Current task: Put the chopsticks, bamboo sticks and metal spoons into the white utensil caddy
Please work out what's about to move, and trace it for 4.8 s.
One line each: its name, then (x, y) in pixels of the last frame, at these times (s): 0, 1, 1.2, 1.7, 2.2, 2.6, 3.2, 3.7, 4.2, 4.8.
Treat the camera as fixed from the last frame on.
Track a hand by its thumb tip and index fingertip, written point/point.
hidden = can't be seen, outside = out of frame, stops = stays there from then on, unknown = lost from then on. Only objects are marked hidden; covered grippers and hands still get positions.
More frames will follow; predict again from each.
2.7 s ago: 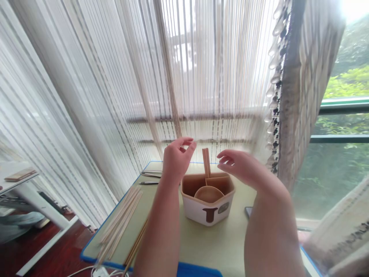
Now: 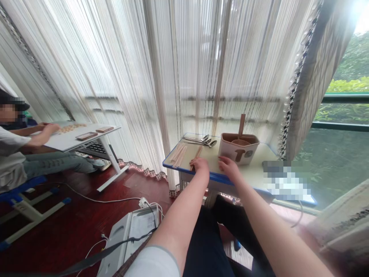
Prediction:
brown wooden chopstick: hidden hidden hidden hidden hidden (198, 157) (206, 159) (211, 138) (227, 124) (248, 106)
left hand: (199, 163)/(196, 159) (199, 163)/(196, 159) (199, 163)/(196, 159) (199, 162)/(196, 160) (199, 163)/(196, 159) (202, 161)/(200, 159) (203, 159)/(202, 159) (200, 134)/(202, 140) (220, 116)/(222, 119) (253, 105)/(251, 108)
right hand: (220, 162)/(219, 157) (221, 161)/(219, 159) (221, 160)/(220, 159) (222, 159)/(221, 158) (222, 159)/(221, 159) (222, 159)/(220, 159) (220, 161)/(218, 157) (218, 148)/(214, 139) (221, 130)/(216, 132) (258, 120)/(250, 118)

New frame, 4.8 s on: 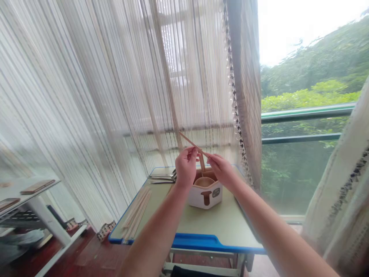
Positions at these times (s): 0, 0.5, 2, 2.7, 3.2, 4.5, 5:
brown wooden chopstick: (195, 147) (206, 137) (203, 153) (206, 161) (205, 161) hidden hidden
left hand: (197, 149)/(198, 149) (208, 142)/(208, 139) (204, 148)/(204, 146) (206, 150)/(205, 147) (203, 154)/(202, 152) (201, 156)/(200, 153) (200, 156)/(199, 153)
right hand: (209, 160)/(202, 157) (208, 147)/(204, 149) (206, 162)/(206, 164) (207, 163)/(207, 164) (206, 163)/(205, 164) (204, 162)/(203, 161) (203, 163)/(203, 163)

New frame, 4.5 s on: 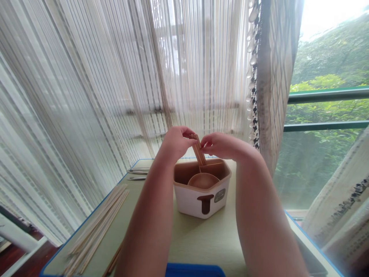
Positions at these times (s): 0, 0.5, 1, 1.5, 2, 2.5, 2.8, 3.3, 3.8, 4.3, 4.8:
brown wooden chopstick: hidden hidden hidden hidden (143, 203) (140, 212) (136, 208) (129, 213) (128, 215) (124, 208) (113, 192)
left hand: (198, 142)/(196, 138) (197, 142)/(195, 138) (189, 122)/(183, 119) (143, 200)/(140, 198) (131, 221)/(138, 219) (130, 221)/(136, 215) (127, 221)/(133, 212) (120, 224)/(127, 214) (119, 223)/(126, 220) (111, 227)/(112, 218) (98, 223)/(70, 216)
right hand: (202, 151)/(201, 150) (201, 152)/(201, 152) (203, 153)/(202, 154) (130, 249)/(143, 215) (144, 234)/(148, 239) (155, 221)/(155, 225) (145, 236)/(148, 218) (144, 215)/(140, 199) (137, 207)/(134, 203) (141, 208)/(137, 206) (132, 204)/(126, 200)

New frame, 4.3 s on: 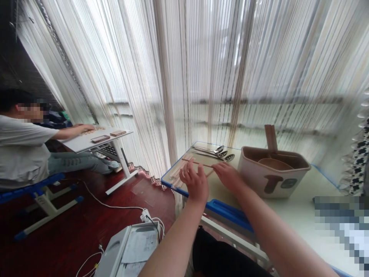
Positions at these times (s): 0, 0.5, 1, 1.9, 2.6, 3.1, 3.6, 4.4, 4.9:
brown wooden chopstick: (203, 165) (213, 148) (321, 106) (282, 128) (282, 137) hidden hidden hidden hidden
left hand: (201, 170)/(202, 165) (204, 162)/(195, 152) (279, 112)/(278, 107) (286, 111)/(280, 110) (279, 128)/(279, 126) (279, 130)/(277, 128) (281, 126)/(278, 123) (284, 128)/(273, 118) (283, 117)/(271, 106)
right hand: (215, 168)/(211, 167) (225, 158)/(220, 155) (313, 125)/(307, 121) (286, 149)/(281, 149) (286, 149)/(282, 150) (284, 151)/(280, 149) (280, 148)/(273, 147) (281, 150)/(276, 148) (301, 142)/(298, 138)

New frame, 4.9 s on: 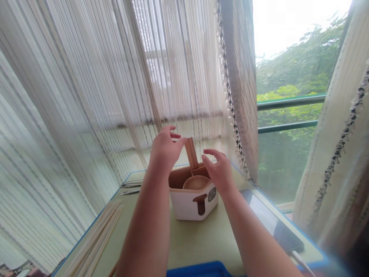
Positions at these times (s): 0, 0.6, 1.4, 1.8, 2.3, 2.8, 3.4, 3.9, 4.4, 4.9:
brown wooden chopstick: (117, 264) (117, 264) (116, 259) (115, 251) (114, 230) (104, 247) (67, 234) (196, 118) (211, 129) (203, 128)
left hand: (185, 137)/(175, 128) (154, 184)/(149, 177) (128, 239)/(134, 232) (130, 234)/(137, 230) (120, 244)/(111, 236) (97, 243)/(82, 240) (90, 217)/(95, 203) (195, 115)/(193, 107) (215, 128)/(217, 124) (208, 123)/(210, 118)
right hand: (205, 155)/(204, 151) (193, 174)/(194, 163) (159, 222)/(143, 205) (154, 221)/(144, 216) (151, 217)/(143, 212) (144, 218)/(145, 219) (139, 227)/(131, 219) (211, 152)/(206, 148) (208, 151)/(205, 150) (208, 151)/(205, 150)

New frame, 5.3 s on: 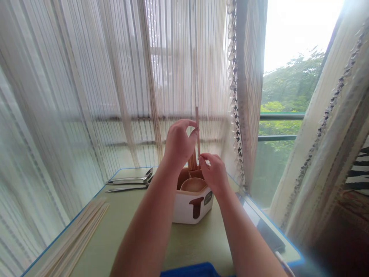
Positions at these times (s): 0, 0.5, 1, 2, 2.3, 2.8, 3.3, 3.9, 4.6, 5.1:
bunch of brown wooden chopsticks: (192, 162) (192, 162) (192, 156) (191, 157) (188, 155) stops
brown wooden chopstick: (198, 137) (195, 146) hidden hidden hidden hidden hidden hidden hidden hidden
left hand: (197, 129)/(198, 126) (195, 139)/(196, 138) (194, 136)/(193, 140) (196, 144)/(193, 140) (189, 131)/(182, 132) (187, 123)/(182, 125) (141, 197)/(133, 186) outside/(53, 274) (51, 257)/(49, 256) (46, 252)/(58, 248)
right hand: (202, 158)/(198, 156) (199, 160)/(196, 163) (199, 162)/(196, 163) (201, 168)/(200, 158) (201, 167)/(198, 165) (198, 164)/(197, 162) unknown

